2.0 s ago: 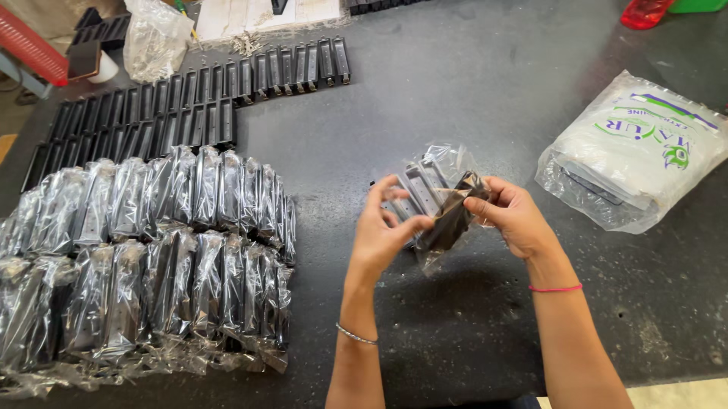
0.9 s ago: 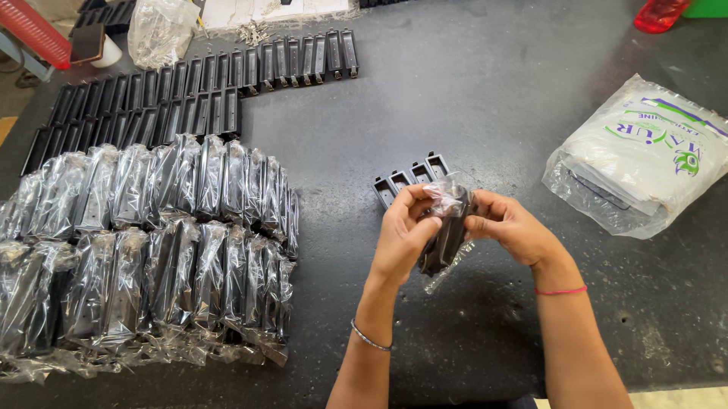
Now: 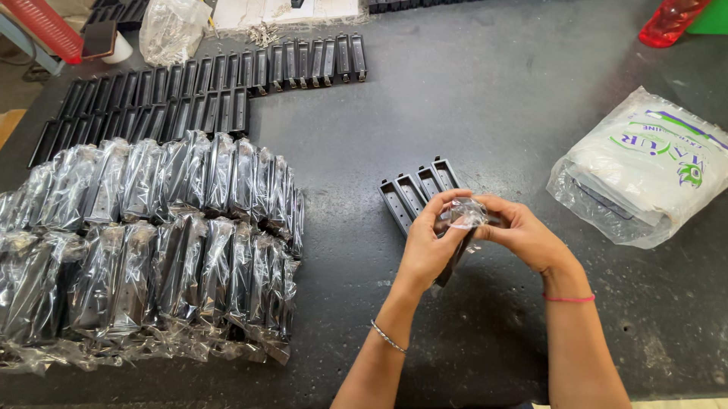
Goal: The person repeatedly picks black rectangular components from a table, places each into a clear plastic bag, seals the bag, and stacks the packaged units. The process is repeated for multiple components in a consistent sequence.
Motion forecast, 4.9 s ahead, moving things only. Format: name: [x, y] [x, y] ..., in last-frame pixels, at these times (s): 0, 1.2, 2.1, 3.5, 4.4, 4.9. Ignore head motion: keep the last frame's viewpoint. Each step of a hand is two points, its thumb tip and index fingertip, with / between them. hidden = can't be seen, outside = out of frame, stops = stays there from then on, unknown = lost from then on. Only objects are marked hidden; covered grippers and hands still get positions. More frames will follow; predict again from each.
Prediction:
black component in clear bag: [460, 231] [465, 220] [469, 215] [465, 213] [365, 157] [155, 144]
left hand: [468, 220]/[466, 194] [462, 224]/[463, 203] [462, 219]/[469, 200] [471, 216]/[462, 195] [376, 167]/[363, 141] [168, 135]/[156, 128]
right hand: [473, 234]/[462, 205] [483, 200]/[470, 194] [481, 196]/[470, 192] [482, 207]/[472, 198] unknown

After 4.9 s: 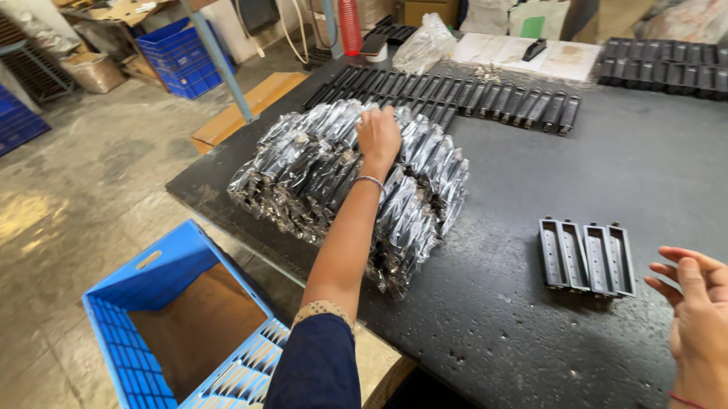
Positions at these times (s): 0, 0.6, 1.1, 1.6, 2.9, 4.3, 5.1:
black rectangular component: [552, 254] [552, 254] [543, 243] [548, 243] [601, 251] [603, 239] [603, 239]
black rectangular component: [573, 257] [573, 257] [566, 249] [566, 250] [637, 255] stops
black rectangular component: [598, 260] [598, 260] [591, 257] [589, 258] [672, 268] [667, 261] [667, 261]
black rectangular component: [620, 260] [620, 260] [614, 259] [612, 258] [702, 271] [701, 264] [701, 264]
left hand: [396, 115]/[391, 108] [469, 143]/[459, 118] [570, 272]/[545, 249] [551, 255]/[536, 243] [570, 259]/[559, 243] [573, 250]/[572, 250] [579, 250]/[577, 249]
right hand: [688, 265]/[677, 264] outside/[721, 279] [600, 274]/[618, 272] [586, 268]/[599, 273] [645, 295]/[655, 296] outside outside

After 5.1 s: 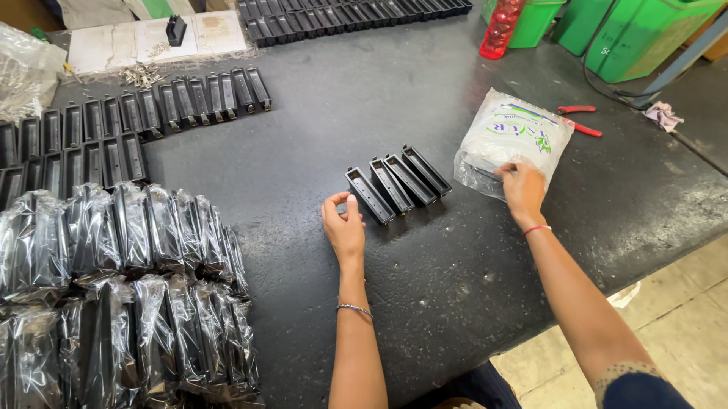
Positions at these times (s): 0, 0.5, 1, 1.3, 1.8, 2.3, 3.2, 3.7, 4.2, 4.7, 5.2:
clear plastic bag: hidden [483, 187] [408, 244] [368, 239] [386, 276] [377, 277] [388, 270] [387, 269] [369, 273] [450, 187] [447, 185]
left hand: [351, 197]/[349, 197] [432, 220]/[419, 188] [366, 204]/[364, 201] [319, 211]/[311, 209] [356, 209]/[354, 208] [352, 209]/[354, 208] [346, 199]/[351, 213] [338, 205]/[342, 210] [321, 207]/[327, 214] [431, 230]/[431, 242] [446, 248]/[446, 261]
right hand: [494, 166]/[500, 167] [483, 200]/[481, 197] [430, 219]/[430, 213] [407, 183]/[404, 183] [371, 214]/[369, 207] [373, 210]/[371, 211] [374, 200]/[370, 210] [386, 199]/[377, 209] [388, 217]/[375, 225] [460, 181]/[464, 166] [417, 173]/[435, 148]

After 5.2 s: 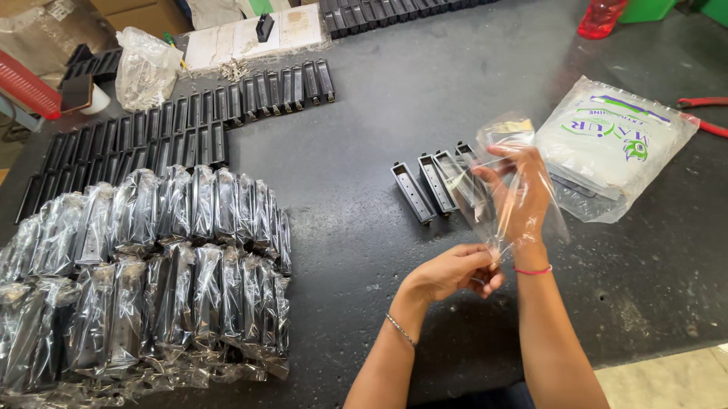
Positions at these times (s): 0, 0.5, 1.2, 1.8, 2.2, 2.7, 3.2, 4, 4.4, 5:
black rectangular component: [413, 193] [413, 193] [413, 193] [410, 192] [421, 194] [408, 240] [369, 229] [357, 239] [352, 234] [361, 234]
clear plastic bag: [503, 187] [441, 221] [345, 230] [345, 228] [346, 230] [348, 232] [355, 228] [363, 225] [371, 233] [376, 228]
left hand: [495, 255]/[494, 269] [389, 207]/[388, 206] [396, 252]/[367, 203] [370, 232]/[372, 210] [378, 224]/[378, 208] [383, 223]/[382, 208] [400, 215]/[393, 196] [416, 209]/[402, 185] [338, 210]/[346, 200] [352, 217]/[357, 207]
right hand: [467, 172]/[491, 146] [397, 249]/[391, 192] [387, 274]/[374, 223] [413, 213]/[418, 202] [449, 195]/[449, 192] [426, 232]/[423, 235] [410, 232]/[407, 222] [402, 236]/[390, 232] [402, 249]/[386, 236] [385, 250]/[381, 231]

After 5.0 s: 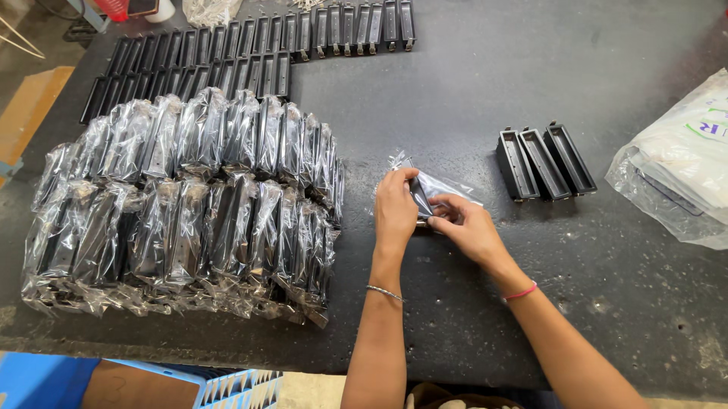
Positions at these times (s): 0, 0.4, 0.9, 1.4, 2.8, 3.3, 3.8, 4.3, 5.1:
black rectangular component: [419, 201] [431, 226] [436, 244] [434, 234] [444, 231] [446, 230] [450, 204] stops
clear plastic bag: [428, 198] [434, 221] [440, 236] [435, 229] [444, 225] [448, 224] [457, 197] [464, 196] [463, 198]
left hand: [405, 182]/[412, 172] [433, 211]/[425, 206] [455, 217]/[419, 202] [428, 193]/[424, 195] [450, 198]/[437, 194] [453, 202]/[449, 185] [457, 192]/[448, 178] [461, 197]/[452, 182] [459, 205]/[462, 184]
right hand: [432, 222]/[431, 202] [459, 231]/[448, 217] [482, 193]/[482, 175] [470, 194]/[465, 184] [456, 217]/[446, 200] [460, 218]/[456, 195] [466, 206]/[458, 183] [476, 190]/[466, 172] [473, 184]/[467, 177]

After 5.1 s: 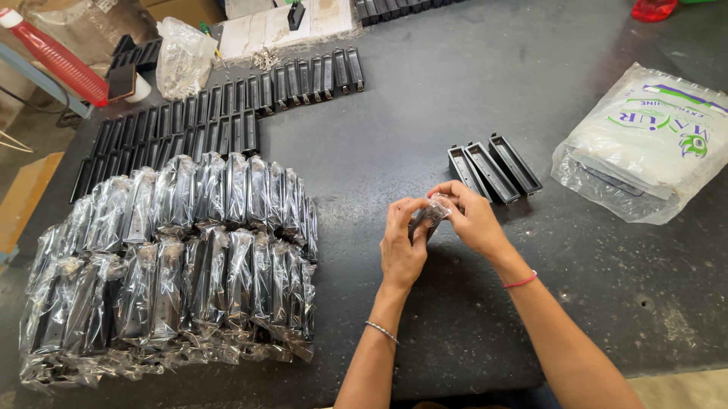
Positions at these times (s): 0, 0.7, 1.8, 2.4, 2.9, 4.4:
black rectangular component: [425, 220] [429, 218] [434, 220] [434, 221] [430, 219] [147, 164]
clear plastic bag: [431, 215] [433, 213] [438, 216] [435, 219] [432, 217] [147, 159]
left hand: [427, 222]/[425, 202] [418, 223]/[429, 200] [426, 220]/[432, 202] [433, 221]/[433, 204] [431, 219]/[425, 204] [171, 170]/[126, 150]
right hand: [439, 200]/[433, 194] [452, 199]/[439, 203] [444, 200]/[440, 200] [444, 205]/[443, 207] [441, 201]/[441, 198] [440, 181]/[434, 170]

